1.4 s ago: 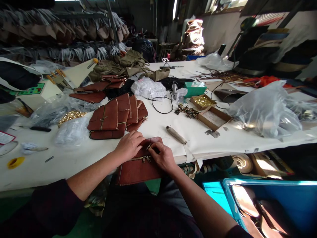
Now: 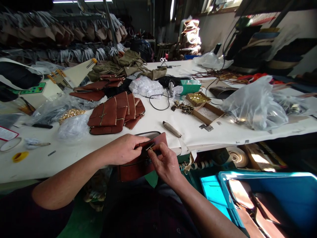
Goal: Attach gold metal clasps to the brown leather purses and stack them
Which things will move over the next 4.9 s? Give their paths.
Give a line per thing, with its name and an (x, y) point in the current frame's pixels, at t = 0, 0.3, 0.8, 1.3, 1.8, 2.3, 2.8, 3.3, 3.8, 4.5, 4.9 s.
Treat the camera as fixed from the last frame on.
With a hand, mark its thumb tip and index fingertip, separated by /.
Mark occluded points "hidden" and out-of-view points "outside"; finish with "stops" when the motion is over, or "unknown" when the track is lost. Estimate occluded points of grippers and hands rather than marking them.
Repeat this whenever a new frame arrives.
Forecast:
brown leather zippered purse: (142, 159) (143, 164) (139, 171) (141, 167) (143, 165) (144, 164) (137, 170) (134, 169) (137, 167) (116, 144) (119, 154)
gold metal clasp: (150, 147) (152, 150) (151, 149) (153, 151) (152, 150) (147, 153) (143, 149) (141, 144) (143, 145) (120, 160) hidden
left hand: (142, 150)/(152, 147) (145, 153)/(156, 152) (144, 155)/(151, 152) (146, 156)/(154, 151) (148, 154)/(154, 154) (139, 151)/(146, 152) (140, 149)/(143, 147) (139, 149)/(145, 144) (140, 148)/(145, 143) (114, 155)/(119, 149) (130, 189)/(137, 165)
right hand: (149, 151)/(151, 154) (151, 153)/(153, 157) (150, 152)/(152, 155) (149, 155)/(153, 155) (148, 153)/(153, 156) (154, 151)/(156, 141) (148, 145)/(151, 141) (141, 146)/(144, 154) (142, 147)/(146, 155) (119, 156)/(123, 152) (132, 157)/(128, 153)

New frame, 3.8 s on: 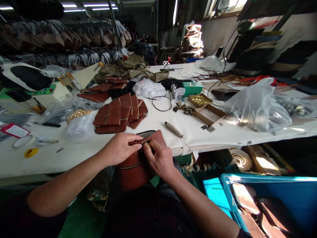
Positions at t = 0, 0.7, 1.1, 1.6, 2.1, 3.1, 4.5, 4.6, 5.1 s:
brown leather zippered purse: (140, 163) (121, 139) (124, 150) (136, 154) (136, 152) (133, 153) stops
gold metal clasp: (146, 142) (125, 155) hidden hidden hidden hidden hidden hidden hidden
small metal backing plate: hidden hidden hidden hidden hidden (210, 129) (149, 152) stops
left hand: (143, 145)/(148, 141) (119, 150)/(123, 145) (134, 182)/(140, 160) (151, 190)/(150, 166) (150, 178)/(151, 159) (151, 177)/(152, 160) (149, 178)/(150, 158) stops
right hand: (145, 144)/(148, 152) (124, 150)/(127, 147) (135, 153)/(132, 150) (155, 157)/(152, 157) (156, 154)/(154, 157) (208, 131)/(208, 132) (149, 154)/(150, 152) stops

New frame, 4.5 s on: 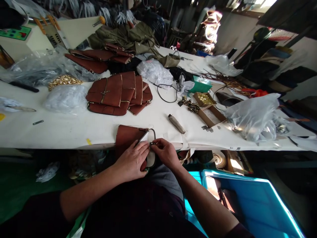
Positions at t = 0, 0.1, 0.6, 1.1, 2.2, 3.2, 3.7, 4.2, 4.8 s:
brown leather zippered purse: (133, 143) (132, 143) (133, 142) (134, 142) (133, 142) (135, 143) (173, 166) (167, 155) (166, 157)
small metal backing plate: (151, 143) (151, 144) (152, 144) (152, 147) (151, 147) (153, 148) (159, 143) (154, 145) (150, 146)
hand tool with wrapped handle: (176, 124) (176, 124) (176, 124) (175, 119) (162, 135) (159, 160) (171, 133) (151, 138) (157, 117)
left hand: (149, 170)/(152, 150) (149, 170)/(152, 150) (149, 170)/(153, 150) (149, 170)/(153, 151) (148, 168)/(153, 148) (150, 171)/(154, 154) (157, 162)/(157, 157) unknown
right hand: (152, 146)/(152, 143) (152, 146)/(152, 143) (152, 146)/(152, 142) (173, 120)/(176, 117) (161, 125)/(159, 132) (153, 156)/(155, 159) (173, 150)/(172, 147) (155, 149)/(155, 143) (144, 113)/(149, 119)

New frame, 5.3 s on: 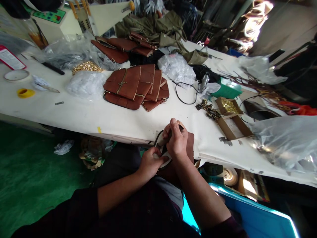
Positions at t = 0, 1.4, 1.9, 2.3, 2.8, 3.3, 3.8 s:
brown leather zippered purse: (173, 157) (158, 155) (149, 145) (150, 147) (150, 148) (146, 152) (143, 154)
small metal backing plate: hidden (153, 136) (156, 125) (153, 125) (149, 126) hidden hidden
hand tool with wrapped handle: (174, 134) (188, 118) (209, 115) stops
strip of tan-backed tape: hidden hidden (204, 168) (205, 177) (182, 159) (147, 133) (149, 137)
left hand: (168, 157)/(160, 156) (152, 151)/(143, 145) (149, 130)/(149, 122) (145, 132)/(145, 125) (145, 136)/(149, 114) (145, 140)/(148, 130) (146, 137)/(145, 134)
right hand: (174, 118)/(172, 130) (190, 122)/(193, 122) (211, 168)/(203, 165) (209, 166)/(202, 165) (161, 131)/(165, 136) (151, 134)/(154, 136) (154, 138)/(155, 140)

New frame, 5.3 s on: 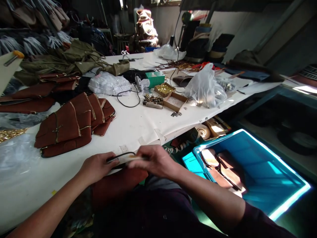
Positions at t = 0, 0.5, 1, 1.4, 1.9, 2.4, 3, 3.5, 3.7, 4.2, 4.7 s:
brown leather zippered purse: (118, 180) (123, 178) (140, 174) (141, 170) hidden hidden hidden hidden hidden hidden hidden
strip of tan-backed tape: (136, 158) (173, 149) (170, 142) stops
brown leather zippered purse: (57, 127) (57, 127) (57, 127) (57, 127) (57, 127) (52, 122) (111, 144) (123, 151) (119, 157) (123, 154) (128, 149)
left hand: (118, 159)/(116, 161) (119, 162)/(115, 164) (137, 157)/(132, 161) (137, 156)/(129, 160) (106, 143)/(109, 137) (59, 133)/(65, 127) (74, 162)/(63, 147) (98, 150)/(94, 141) (100, 148)/(96, 143) (111, 141)/(111, 137) (111, 140)/(112, 135)
right hand: (131, 165)/(139, 165) (171, 137)/(173, 145) (157, 166)/(155, 159) (150, 172)/(156, 173) unknown

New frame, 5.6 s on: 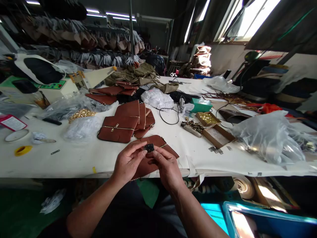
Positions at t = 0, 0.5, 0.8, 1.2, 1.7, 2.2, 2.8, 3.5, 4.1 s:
gold metal clasp: (149, 148) (145, 161) (143, 162) (142, 159) (143, 159) (146, 162) (151, 167) (153, 165) (158, 150)
left hand: (146, 151)/(147, 143) (148, 159)/(147, 151) (146, 160)/(145, 152) (146, 158)/(145, 148) (146, 158)/(146, 147) (149, 165)/(151, 162) (149, 172)/(153, 158) (150, 168)/(153, 158) (146, 148)/(144, 138)
right hand: (153, 151)/(149, 146) (148, 167)/(152, 156) (144, 170)/(147, 160) (142, 171)/(145, 161) (142, 170)/(145, 160) (152, 162)/(155, 152) (153, 168)/(153, 170) (153, 167)/(154, 168) (157, 152)/(159, 154)

